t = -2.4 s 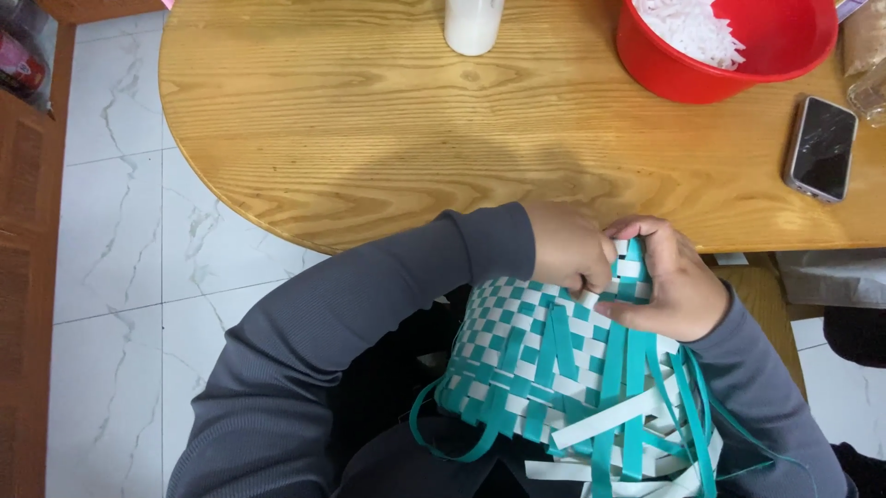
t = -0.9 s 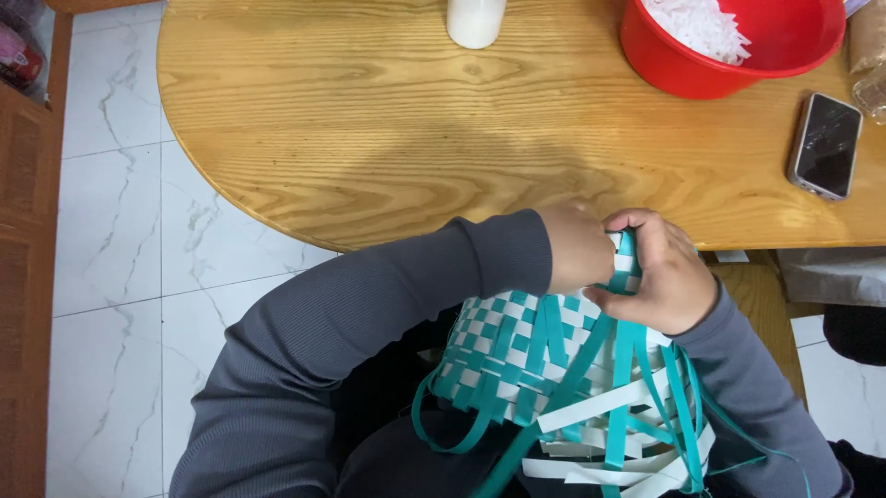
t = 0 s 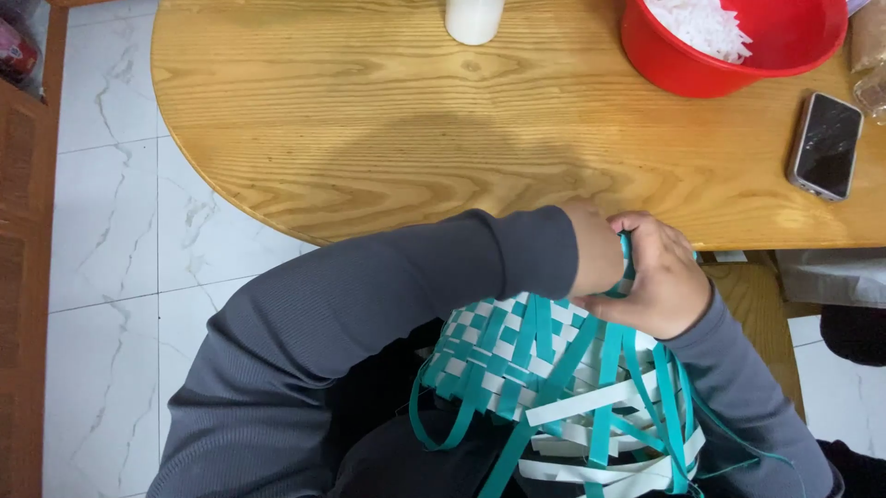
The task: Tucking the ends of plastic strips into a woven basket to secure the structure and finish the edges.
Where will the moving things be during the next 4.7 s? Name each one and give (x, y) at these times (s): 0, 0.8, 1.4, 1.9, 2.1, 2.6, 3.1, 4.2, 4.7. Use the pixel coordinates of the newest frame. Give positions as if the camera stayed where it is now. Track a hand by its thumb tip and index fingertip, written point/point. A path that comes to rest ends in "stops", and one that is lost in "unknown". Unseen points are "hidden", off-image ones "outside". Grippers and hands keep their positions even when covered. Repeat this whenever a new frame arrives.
teal and white woven basket: (556, 360) (550, 367) (521, 360) (511, 361) (516, 366) (512, 379) (503, 382) (512, 362) (514, 356)
smartphone in a light case: (826, 145) (826, 145) (826, 145) (826, 145) (826, 145) (826, 145) (826, 145) (844, 142) (844, 142)
left hand: (577, 291)/(577, 285) (521, 266)/(505, 275) (455, 248)/(464, 259) (464, 245)/(455, 268) (474, 257)/(458, 274) (537, 323)/(518, 224) (511, 287)/(499, 207) (448, 251)/(479, 231) (448, 248)/(478, 229)
right hand: (582, 308)/(613, 232) (582, 272)/(583, 251) (570, 277)/(569, 233) (532, 284)/(546, 239) (564, 278)/(587, 221) (544, 285)/(566, 235) (632, 263)/(641, 218) (795, 162)/outside (781, 167)/outside

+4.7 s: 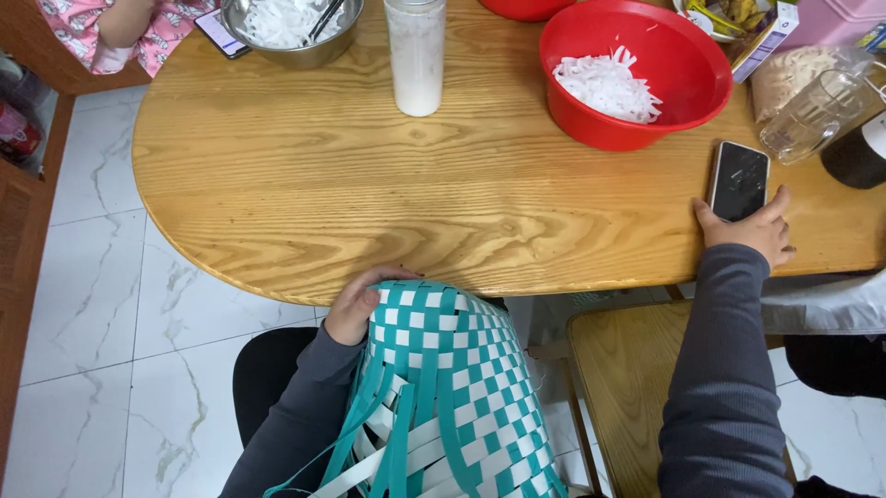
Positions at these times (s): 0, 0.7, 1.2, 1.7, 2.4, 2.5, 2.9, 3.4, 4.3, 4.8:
teal and white woven basket: (446, 394) (446, 396) (443, 395) (442, 394) (442, 394) (442, 397) (433, 407) (471, 404) (466, 421) (459, 417)
smartphone in a light case: (738, 183) (754, 182) (802, 174) (801, 174) (768, 180) (756, 186) (730, 192) (722, 198) stops
left hand: (375, 291)/(412, 274) (374, 291)/(411, 275) (372, 290)/(408, 274) (370, 292)/(406, 273) (372, 290)/(407, 273) (374, 291)/(407, 274) (397, 289)/(416, 276) (486, 329)/(475, 268) (486, 359)/(489, 350) (506, 403)/(503, 413)
right hand: (694, 206)/(787, 191) (717, 213)/(805, 192) (741, 205)/(829, 209) (740, 209)/(827, 204) (724, 214)/(812, 197) (718, 218)/(803, 198) (699, 216)/(747, 216) (551, 291)/(501, 271) (491, 282)/(464, 281) (485, 282)/(465, 279)

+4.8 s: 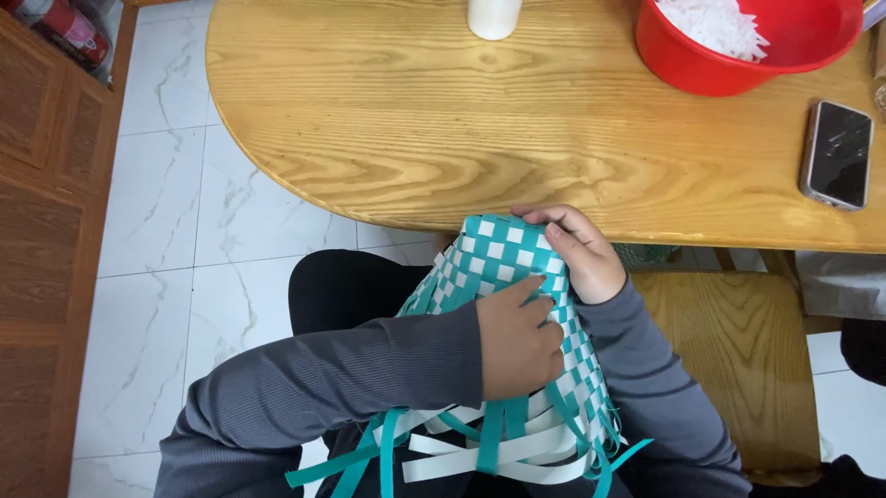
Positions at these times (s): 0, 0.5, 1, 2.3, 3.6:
left hand: (554, 342)/(550, 350) (562, 335)/(547, 344) (566, 363)/(576, 362) (488, 267)/(477, 206) (463, 305)/(467, 294)
right hand: (548, 222)/(526, 217) (545, 221)/(511, 212) (538, 227)/(512, 225) (556, 253)/(532, 244) (566, 280)/(558, 245)

